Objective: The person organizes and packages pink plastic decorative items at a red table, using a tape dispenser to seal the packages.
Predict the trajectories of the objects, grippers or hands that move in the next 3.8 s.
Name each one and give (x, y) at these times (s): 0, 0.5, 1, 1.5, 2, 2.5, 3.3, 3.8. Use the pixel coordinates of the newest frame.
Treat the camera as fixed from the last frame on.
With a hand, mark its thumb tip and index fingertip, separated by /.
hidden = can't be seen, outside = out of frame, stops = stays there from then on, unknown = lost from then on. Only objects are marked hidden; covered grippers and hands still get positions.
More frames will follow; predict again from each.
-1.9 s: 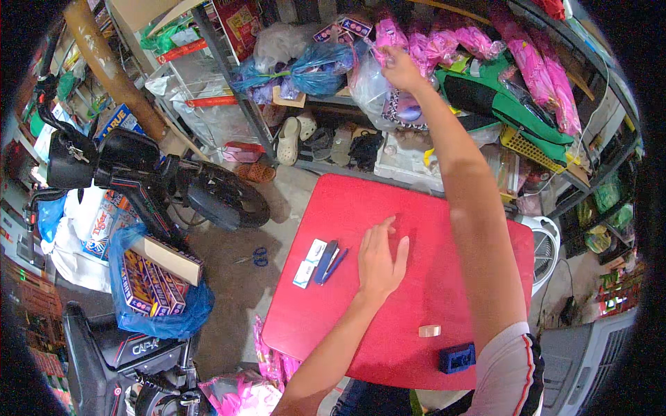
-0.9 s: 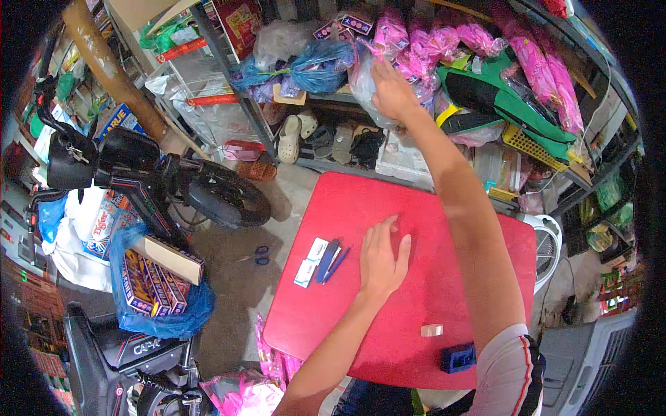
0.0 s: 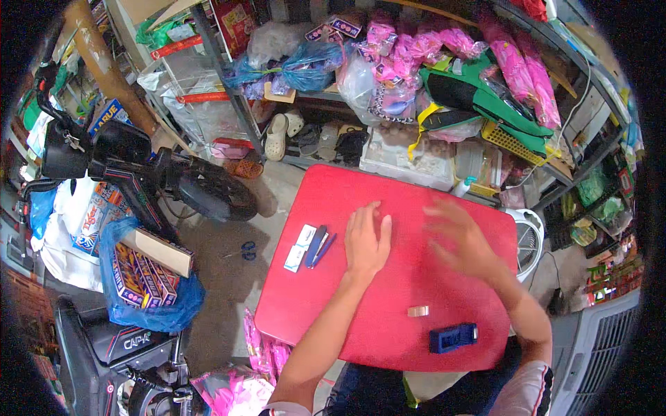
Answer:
long pink plastic-wrapped bundle: (256, 341) (256, 341) (256, 341) (256, 341) (258, 339) (267, 346) (352, 397) (436, 357)
left hand: (389, 217)/(380, 203) (367, 215)/(370, 207) (276, 362)/(275, 360) (281, 367)/(267, 361) (265, 348)/(241, 347) (279, 361)/(257, 355) (302, 384)/(317, 367) (425, 351)/(470, 334)
right hand: (438, 240)/(431, 224) (481, 292)/(485, 276) (495, 302)/(497, 285) (506, 295)/(506, 279) (515, 288)/(514, 273) (506, 289)/(505, 274) (478, 349)/(471, 324) (471, 362)/(478, 318)

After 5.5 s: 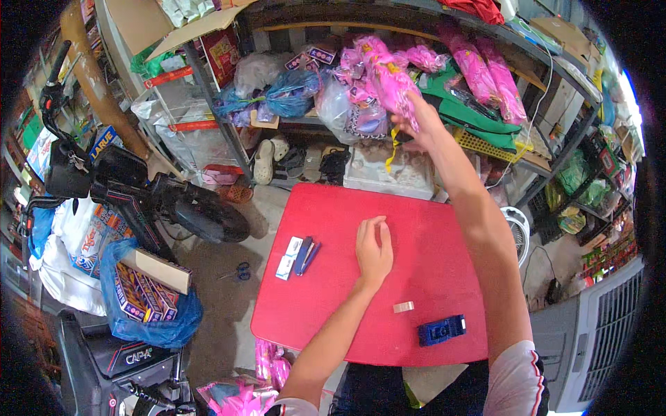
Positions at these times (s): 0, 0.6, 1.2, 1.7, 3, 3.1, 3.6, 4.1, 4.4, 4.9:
long pink plastic-wrapped bundle: (388, 79) (367, 54) (361, 58) (370, 55) (343, 96) (343, 96) hidden hidden hidden hidden
flat clear packet with pink flower decoration: (241, 400) (241, 400) (241, 400) (241, 400) (241, 400) (241, 400) (257, 415) (260, 407) (277, 397) (306, 391)
left hand: (384, 225)/(383, 219) (385, 231)/(385, 224) (384, 229)/(382, 222) (389, 231)/(387, 222) (363, 372)/(362, 373) (313, 405)/(311, 404) outside outside outside outside
right hand: (406, 91)/(396, 101) (364, 58)/(363, 53) (358, 95)/(366, 69) (355, 90)/(364, 63) (486, 261)/(481, 251) (484, 260)/(480, 249) (485, 249)/(482, 238) (490, 247)/(486, 236) stops

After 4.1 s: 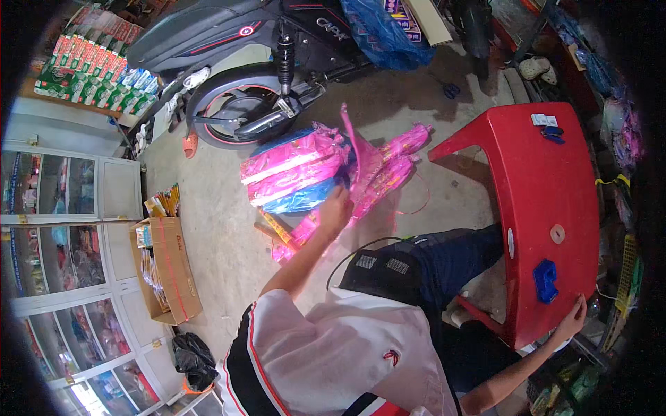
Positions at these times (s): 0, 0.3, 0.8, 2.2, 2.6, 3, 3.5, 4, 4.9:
flat clear packet with pink flower decoration: (360, 166) (388, 175) (415, 198) (414, 225) (413, 227) (414, 229) (407, 221) (383, 215) (383, 214)
left hand: (348, 201)/(345, 196) (364, 212)/(363, 206) (374, 233)/(375, 228) (364, 260)/(363, 252) (365, 260)/(363, 254) (370, 262)/(371, 249) (368, 257)/(369, 249) (360, 234)/(353, 227) (354, 221)/(348, 227)
right hand: (580, 300)/(583, 294) (582, 301)/(584, 295) (581, 303)/(583, 298) (581, 303)/(582, 296) (583, 299)/(585, 292) (584, 300)/(586, 295) (585, 320)/(584, 320) (583, 317)/(582, 315) (583, 315)/(582, 313)

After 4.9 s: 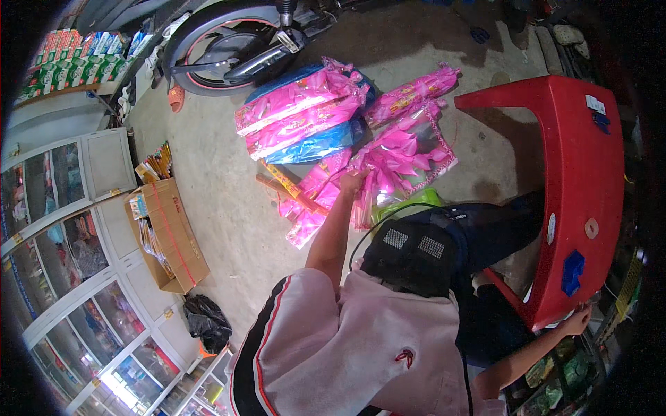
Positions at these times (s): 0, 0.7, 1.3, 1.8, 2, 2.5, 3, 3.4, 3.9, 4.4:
flat clear packet with pink flower decoration: (401, 161) (417, 161) (415, 150) (388, 133) (394, 128) (385, 125) stops
left hand: (369, 169)/(361, 174) (381, 155)/(377, 145) (384, 143)/(382, 128) (352, 134)/(346, 130) (361, 132)/(353, 125) (342, 123)/(340, 111) (310, 134)/(307, 127) (307, 127)/(304, 116) (610, 131)/(615, 114) unknown
right hand: (590, 305)/(589, 301) (589, 306)/(590, 302) (589, 305)/(590, 303) (592, 298)/(594, 296) (590, 307)/(592, 305) (588, 309)/(590, 305) (581, 308)/(584, 303) (580, 319)/(580, 318) (588, 290)/(591, 286) (588, 285)/(589, 281)

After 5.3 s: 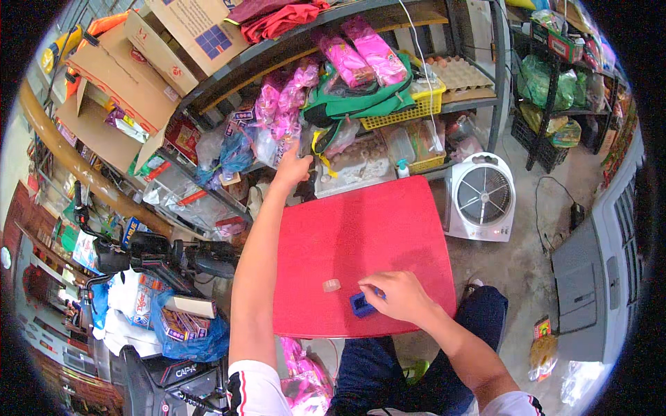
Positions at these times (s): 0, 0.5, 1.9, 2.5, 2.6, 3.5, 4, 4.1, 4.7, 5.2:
flat clear packet with pink flower decoration: (305, 389) (305, 389) (305, 389) (305, 389) (305, 389) (309, 409) (306, 411) (314, 409) (308, 408) (309, 408)
left hand: (310, 159)/(297, 139) (312, 150)/(295, 127) (391, 133)/(375, 101) (262, 347)/(262, 339) (255, 374)/(258, 370) outside outside outside outside outside
right hand: (365, 290)/(366, 285) (365, 291)/(366, 287) (365, 296)/(364, 291) (381, 292)/(378, 286) (383, 291)/(380, 284) (395, 277)/(394, 274) stops

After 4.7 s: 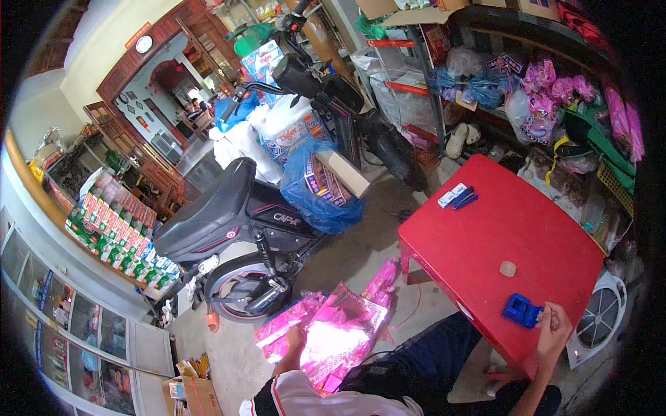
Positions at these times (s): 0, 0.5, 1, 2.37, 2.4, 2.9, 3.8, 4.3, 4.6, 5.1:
flat clear packet with pink flower decoration: (341, 331) (341, 331) (346, 324) (351, 327) (351, 327) (352, 323) (356, 323) (364, 323) stops
left hand: (307, 328)/(304, 325) (303, 326)/(302, 327) (324, 331)/(316, 321) (343, 325)/(342, 316) (344, 325)/(343, 316) (371, 331)/(369, 312) (366, 325)/(367, 322) (367, 323)/(367, 321) (364, 319)/(363, 319) (356, 316)/(357, 316)
right hand: (549, 309)/(546, 306) (549, 309)/(546, 306) (550, 311)/(548, 307) (562, 314)/(563, 309) (564, 314)/(564, 310) (591, 308)/(592, 303) (584, 305)/(585, 300) stops

